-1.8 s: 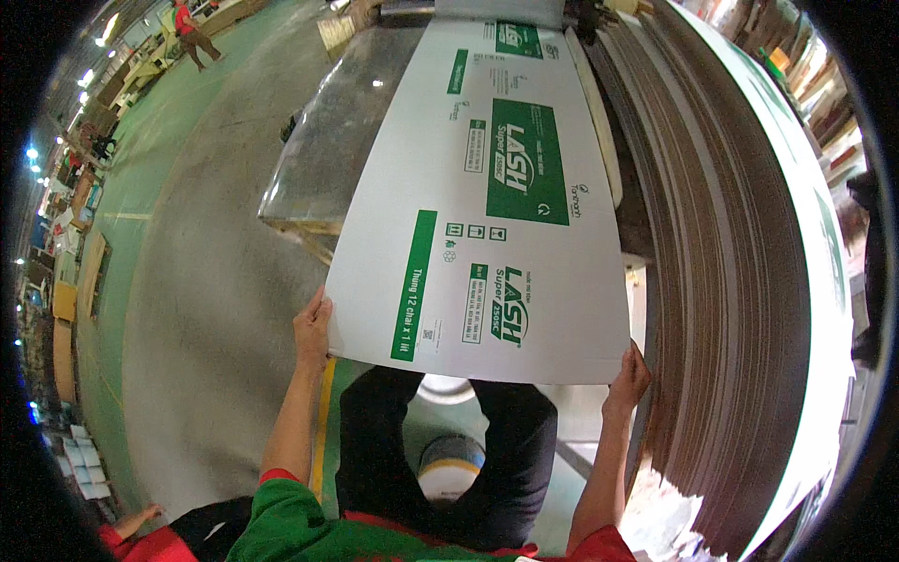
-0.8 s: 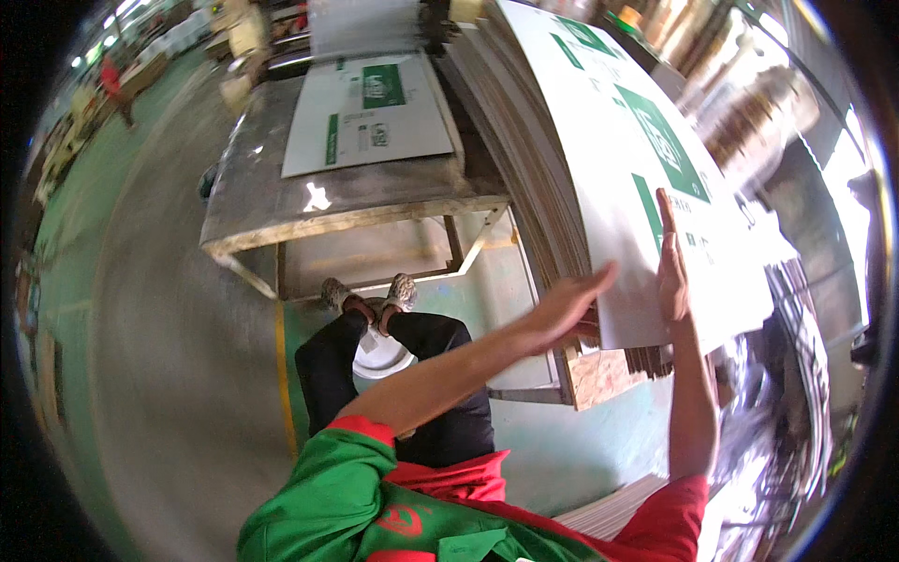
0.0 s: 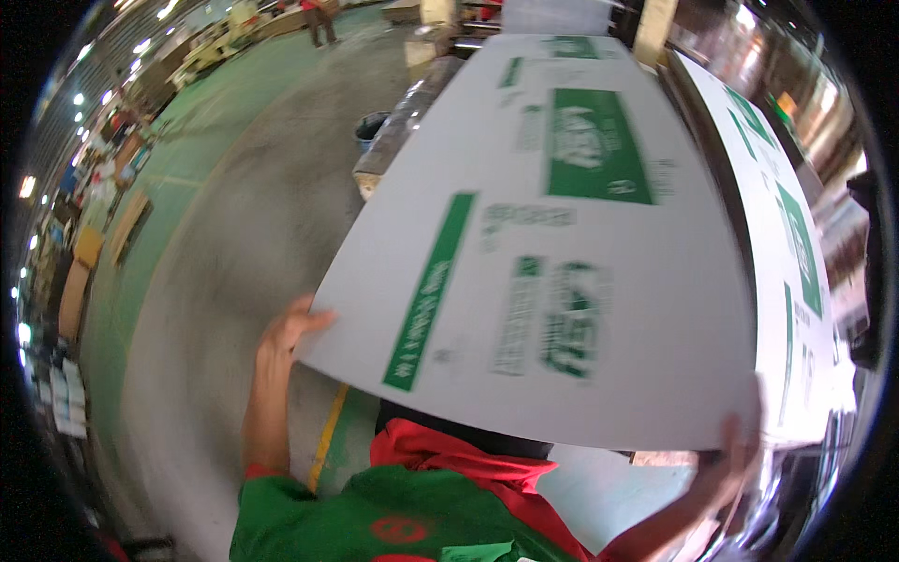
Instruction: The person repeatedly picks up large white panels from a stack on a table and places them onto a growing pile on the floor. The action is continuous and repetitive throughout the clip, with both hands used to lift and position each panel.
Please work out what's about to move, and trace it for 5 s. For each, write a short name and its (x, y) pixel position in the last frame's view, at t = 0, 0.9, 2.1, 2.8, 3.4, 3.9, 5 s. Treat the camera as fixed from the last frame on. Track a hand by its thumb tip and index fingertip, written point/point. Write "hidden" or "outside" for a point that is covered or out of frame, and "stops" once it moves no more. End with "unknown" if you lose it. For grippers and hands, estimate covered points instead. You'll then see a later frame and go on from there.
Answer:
white cardboard panel with green print: (548, 176) (537, 166) (542, 198) (542, 198) (542, 198) hidden hidden
white cardboard panel with green print: (780, 218) (780, 218) (785, 276) (574, 254) (493, 267) (518, 191) (569, 268)
left hand: (337, 310)/(346, 298) (398, 270)/(389, 258) (546, 364)/(560, 351) (323, 388)/(329, 362) (319, 420)/(322, 398) (370, 330)/(368, 320) (557, 385)/(559, 372)
right hand: (732, 421)/(754, 382) (622, 355)/(626, 345) (777, 414)/(793, 395) (677, 502)/(689, 483) (587, 488)/(593, 474) (610, 386)/(608, 378) (676, 460)/(695, 456)

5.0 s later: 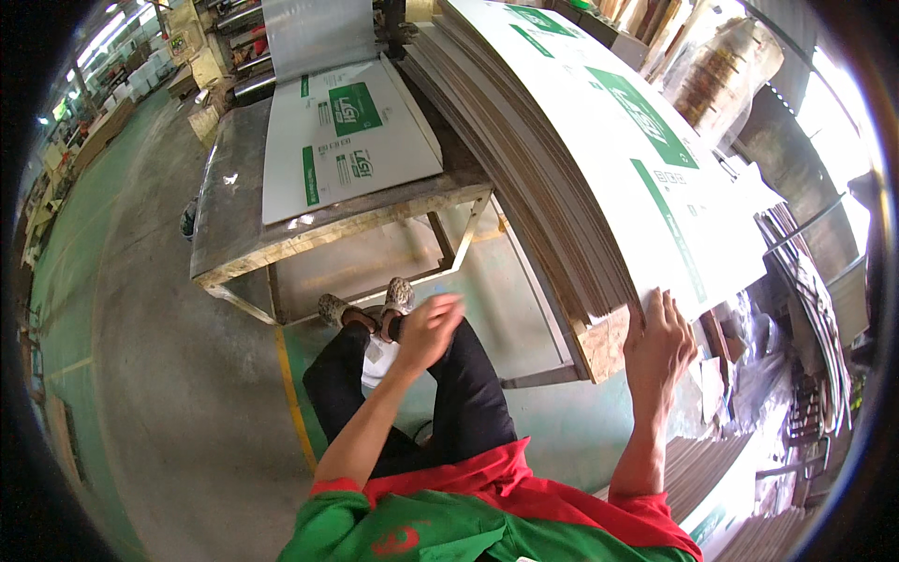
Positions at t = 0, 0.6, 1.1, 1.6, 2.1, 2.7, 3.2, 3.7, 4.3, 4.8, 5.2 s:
white cardboard panel with green print: (618, 119) (645, 101) (319, 230) (358, 246) (355, 181) (365, 180) (365, 180) (365, 180) (365, 180) hidden hidden
white cardboard panel with green print: hidden hidden (613, 113) (613, 113) (613, 113) (623, 143) (595, 144) (354, 312) (326, 296) (314, 242) (313, 190)
left hand: (462, 310)/(459, 298) (543, 172)/(633, 176) (231, 471)/(235, 448) (316, 471)/(312, 470) (293, 359)/(298, 373) (606, 280)/(607, 319) (408, 249)/(425, 256) (274, 500)/(284, 498) (312, 552)/(294, 531) (272, 463)/(260, 449) (258, 374)/(254, 366)
right hand: (644, 309)/(661, 294) (582, 297)/(578, 245) (617, 399)/(622, 377) (567, 400)/(570, 382) (521, 301)/(523, 290) (484, 356)/(484, 332) (745, 411)/(730, 379) (566, 407)/(568, 373) (569, 438)/(570, 412) (527, 373)/(530, 350) (490, 296)/(493, 283)

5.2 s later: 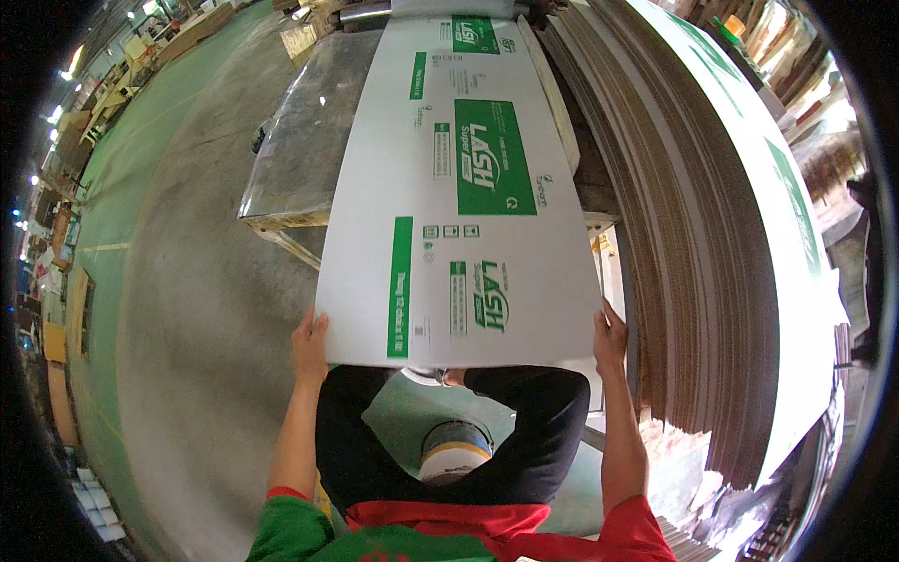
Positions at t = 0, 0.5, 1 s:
white cardboard panel with green print: (461, 140) (483, 118) (483, 118)
white cardboard panel with green print: (780, 176) (780, 176) (756, 206)
left hand: (324, 317)/(320, 304) (409, 344)/(385, 314) (663, 481)/(677, 456)
right hand: (595, 318)/(601, 304) (727, 419)/(778, 403) (639, 525)/(659, 510)

